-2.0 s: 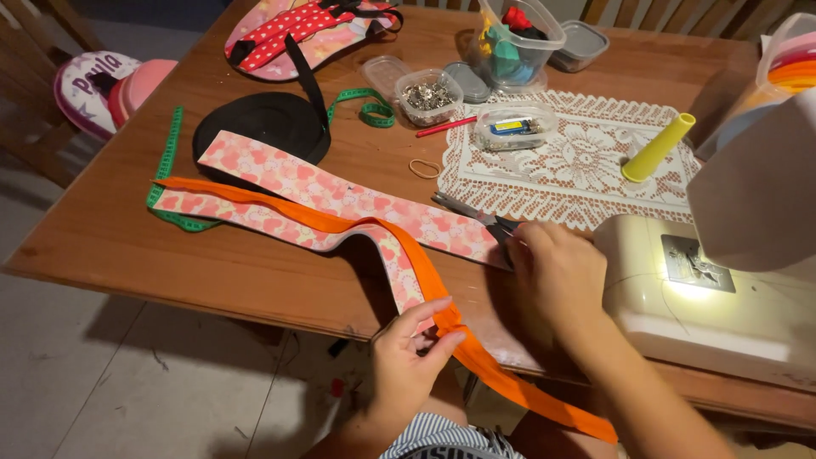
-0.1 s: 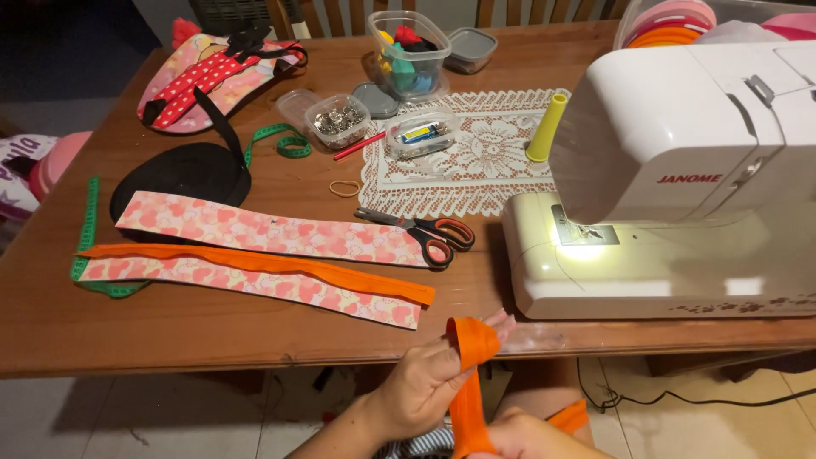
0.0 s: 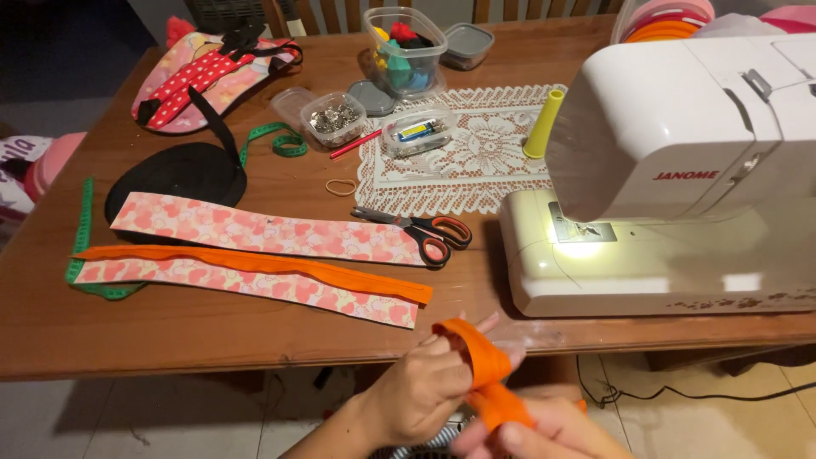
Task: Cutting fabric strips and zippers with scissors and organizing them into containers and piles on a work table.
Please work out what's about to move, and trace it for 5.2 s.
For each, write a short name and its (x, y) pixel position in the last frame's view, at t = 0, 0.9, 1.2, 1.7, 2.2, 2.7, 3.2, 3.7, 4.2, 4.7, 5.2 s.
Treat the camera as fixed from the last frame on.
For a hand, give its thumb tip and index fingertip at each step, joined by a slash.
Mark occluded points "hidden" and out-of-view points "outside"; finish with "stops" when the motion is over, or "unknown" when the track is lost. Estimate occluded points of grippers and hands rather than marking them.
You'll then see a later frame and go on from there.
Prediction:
long orange zipper: (486, 372) (446, 361) (396, 299) (457, 360) (483, 384) (355, 327) (370, 304) (468, 383) (499, 410) (442, 425) (461, 404)
left hand: (470, 386)/(508, 361) (426, 367)/(483, 359) (385, 304)/(430, 255) (409, 419)/(483, 415) (449, 416)/(442, 389) (309, 345)/(374, 266) (315, 299)/(382, 231) (450, 422)/(481, 365) (415, 449)/(439, 452) (438, 427)/(475, 436) (467, 396)/(480, 445)
right hand: (509, 426)/(469, 432) (496, 371)/(485, 305) (437, 396)/(413, 380) (582, 379)/(473, 297) outside/(541, 340) outside/(399, 397) (449, 407)/(466, 294) (599, 440)/(561, 427) (689, 336)/(646, 334) (487, 398)/(463, 368) (502, 415)/(509, 408)

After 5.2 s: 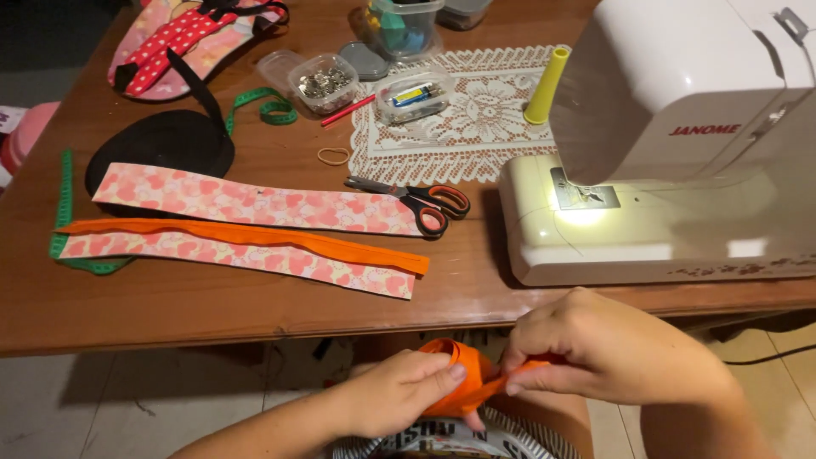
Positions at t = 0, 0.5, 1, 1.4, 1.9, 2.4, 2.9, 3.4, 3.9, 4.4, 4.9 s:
long orange zipper: (462, 379) (456, 367) (399, 259) (476, 363) (398, 289) (430, 296) (451, 323) (407, 315) (355, 315) (310, 264) (274, 152)
left hand: (468, 370)/(480, 417) (443, 353)/(510, 366) (404, 263)/(449, 236) (470, 416)/(461, 396) (405, 330)/(438, 269) (466, 356)/(480, 294) (451, 352)/(445, 350) (418, 341)/(391, 268) (332, 315)/(336, 311) (305, 274)/(299, 250) (254, 126)/(258, 115)
right hand: (505, 390)/(512, 382) (523, 345)/(475, 292) (469, 437)/(430, 436) (507, 335)/(451, 312) (438, 341)/(425, 335) (472, 334)/(455, 353) (463, 348)/(440, 283) (431, 317)/(423, 275) (378, 307)/(373, 268) (332, 253)/(332, 219) (275, 133)/(275, 102)

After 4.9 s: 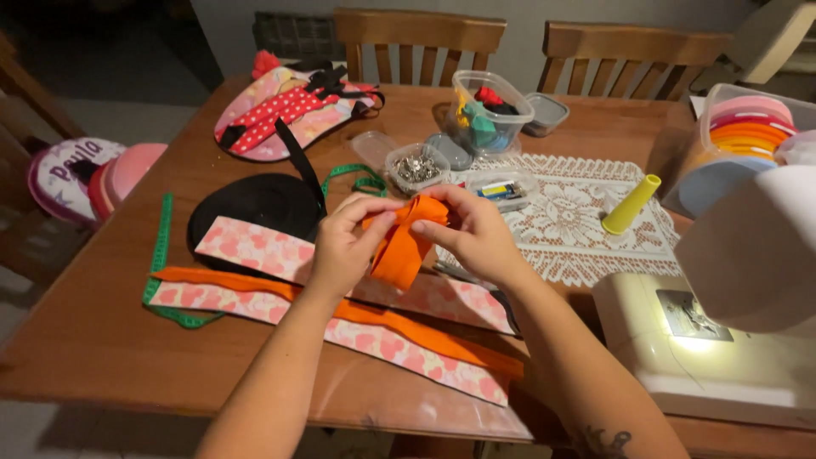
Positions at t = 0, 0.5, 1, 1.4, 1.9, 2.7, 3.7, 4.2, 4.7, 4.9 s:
long orange zipper: (408, 240) (397, 236) (399, 228) (373, 223) (374, 219) (384, 229) (388, 230) (421, 264) (457, 117) (509, 83)
rubber band: hidden hidden hidden (418, 236) (438, 201) (392, 238) (445, 257) (413, 264) hidden hidden
left hand: (397, 215)/(402, 205) (389, 231)/(388, 221) (396, 225)/(391, 214) (368, 219)/(360, 210) (366, 215)/(360, 210) (371, 221)/(367, 211) (369, 232)/(363, 223) (405, 259)/(409, 252) (397, 233)/(392, 215) (417, 254)/(419, 248)
right hand: (415, 224)/(416, 195) (400, 216)/(400, 188) (404, 206)/(409, 189) (414, 227)/(422, 225) (439, 193)/(440, 185) (412, 229)/(391, 240) (449, 216)/(402, 215) (426, 221)/(402, 248) (452, 119)/(454, 119) (511, 85)/(517, 81)

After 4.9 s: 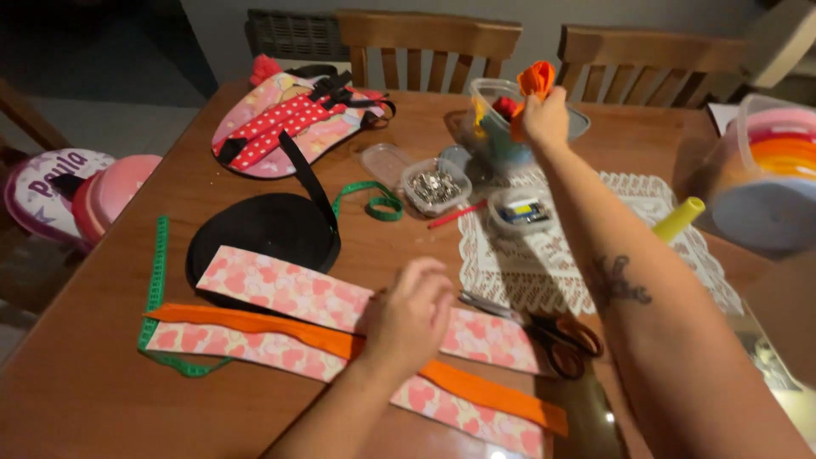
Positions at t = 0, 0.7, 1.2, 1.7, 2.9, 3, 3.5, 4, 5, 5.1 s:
long orange zipper: (532, 94) (494, 57) (332, 290) (411, 320) (396, 324) (396, 324) (396, 324) (396, 324) (420, 325) (424, 336)
rubber band: hidden hidden hidden (402, 323) hidden hidden (402, 325) (402, 325) (412, 325) (415, 335)
clear plastic container of zippers: (504, 125) (496, 75) (361, 287) (403, 298) (399, 302) (399, 302) (399, 302) (399, 302) (413, 301) (417, 301)
clear dimpled plastic lid: hidden (494, 138) (494, 138) (482, 127) (397, 292) (399, 293) (400, 294) (398, 297) (412, 294) (416, 295)
left hand: (445, 295)/(447, 289) (445, 294)/(445, 281) (211, 230)/(268, 202) (352, 260)/(360, 232) (357, 259)/(352, 240) (360, 265)/(354, 241) (363, 274)/(371, 237) (381, 285)/(380, 235) (359, 280)/(373, 263) (358, 277)/(371, 250)
right hand: (533, 96)/(539, 91) (483, 60)/(517, 73) (380, 312)/(394, 291) (477, 146)/(486, 139) (465, 347)/(459, 329) (446, 326)/(449, 309) (423, 287)/(414, 244) (408, 295)/(413, 239) (475, 265)/(472, 271) (481, 264)/(473, 261)

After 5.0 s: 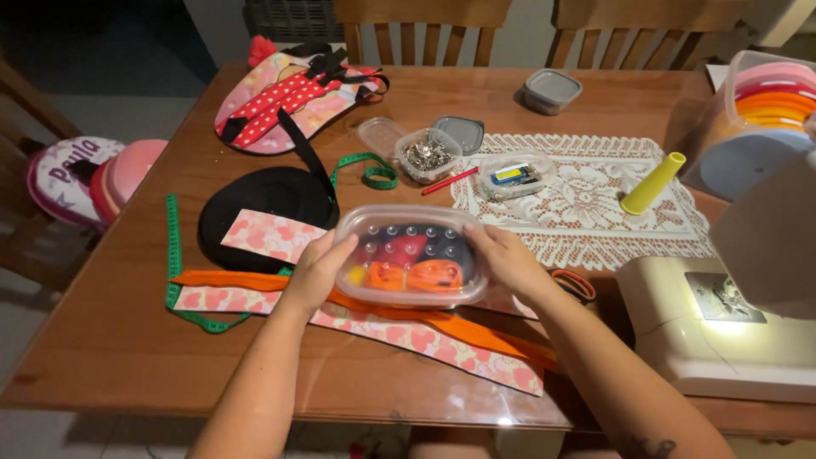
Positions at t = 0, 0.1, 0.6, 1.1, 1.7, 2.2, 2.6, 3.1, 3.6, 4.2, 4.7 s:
long orange zipper: (413, 275) (415, 282) (467, 63) (470, 58) (468, 64) stops
short orange zipper: (370, 307) (370, 307) (370, 307) (370, 307) (370, 307) (356, 310) (378, 315) (390, 312) (439, 321) stops
pink heart-print fabric strip: (361, 329) (361, 329) (361, 329) (361, 329) (361, 329) (349, 332) (371, 339) (393, 335) (469, 336) stops
pink heart-print fabric strip with black backing: (274, 237) (274, 237) (274, 237) (274, 237) (274, 237) (274, 237) (274, 237) (274, 237) (382, 269) (396, 277) (411, 290)
clear plastic container of zippers: (408, 259) (411, 256) (474, 55) (488, 64) (484, 81) stops
clear dimpled plastic lid: (408, 254) (411, 253) (475, 40) (488, 46) (484, 59) stops
left hand: (358, 238)/(371, 225) (355, 234)/(367, 211) (346, 235)/(352, 216) (330, 217)/(308, 186) (299, 214)/(302, 194) (438, 351)/(438, 323) (437, 358)/(448, 331) (253, 343)/(252, 306) (444, 286)/(449, 264) (468, 292)/(465, 280) (458, 286)/(457, 278)
right hand: (463, 224)/(463, 233) (467, 221)/(463, 221) (528, 52)/(503, 62) (503, 55)/(491, 66) (453, 77)/(451, 78) (496, 339)/(495, 332) (537, 339)/(536, 332) (526, 343)/(526, 329) (553, 312)/(549, 300) (538, 315)/(534, 269) (537, 316)/(534, 271)

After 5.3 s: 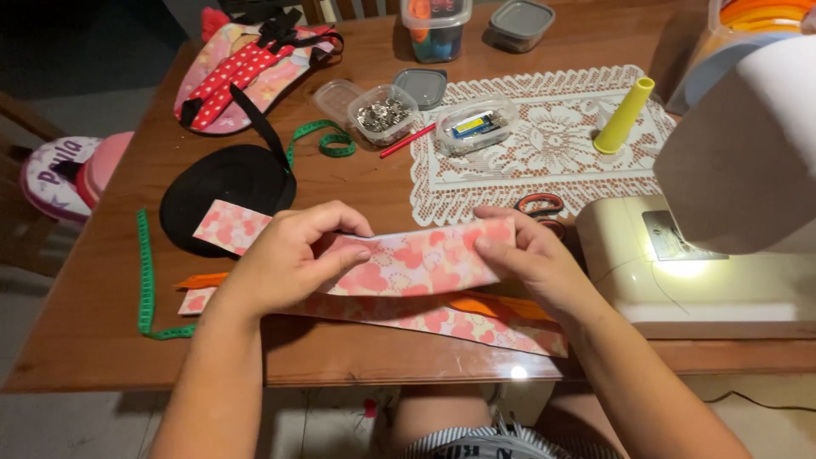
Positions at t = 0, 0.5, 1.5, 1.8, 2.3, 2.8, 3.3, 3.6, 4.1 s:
short orange zipper: (478, 305) (478, 305) (393, 303) (386, 309) (340, 311) (462, 318) (735, 332) (711, 257) (657, 304)
pink heart-print fabric strip: (383, 312) (383, 312) (351, 318) (346, 330) (345, 350) (466, 351) (662, 351) outside outside
pink heart-print fabric strip with black backing: (376, 264) (362, 330) (377, 346) (372, 352) (441, 303) (488, 332) (606, 406) (661, 368) (632, 371)
left hand: (364, 250)/(368, 238) (467, 359)/(445, 344) (555, 342)/(547, 319) (544, 340)/(539, 330) (513, 347)/(477, 248) unknown
right hand: (480, 242)/(476, 217) (552, 381)/(546, 368) (568, 327)/(577, 328) (566, 333)/(581, 310) (584, 391)/(550, 344) (581, 387)/(565, 334) outside/(713, 366) outside (697, 345)/(699, 335)

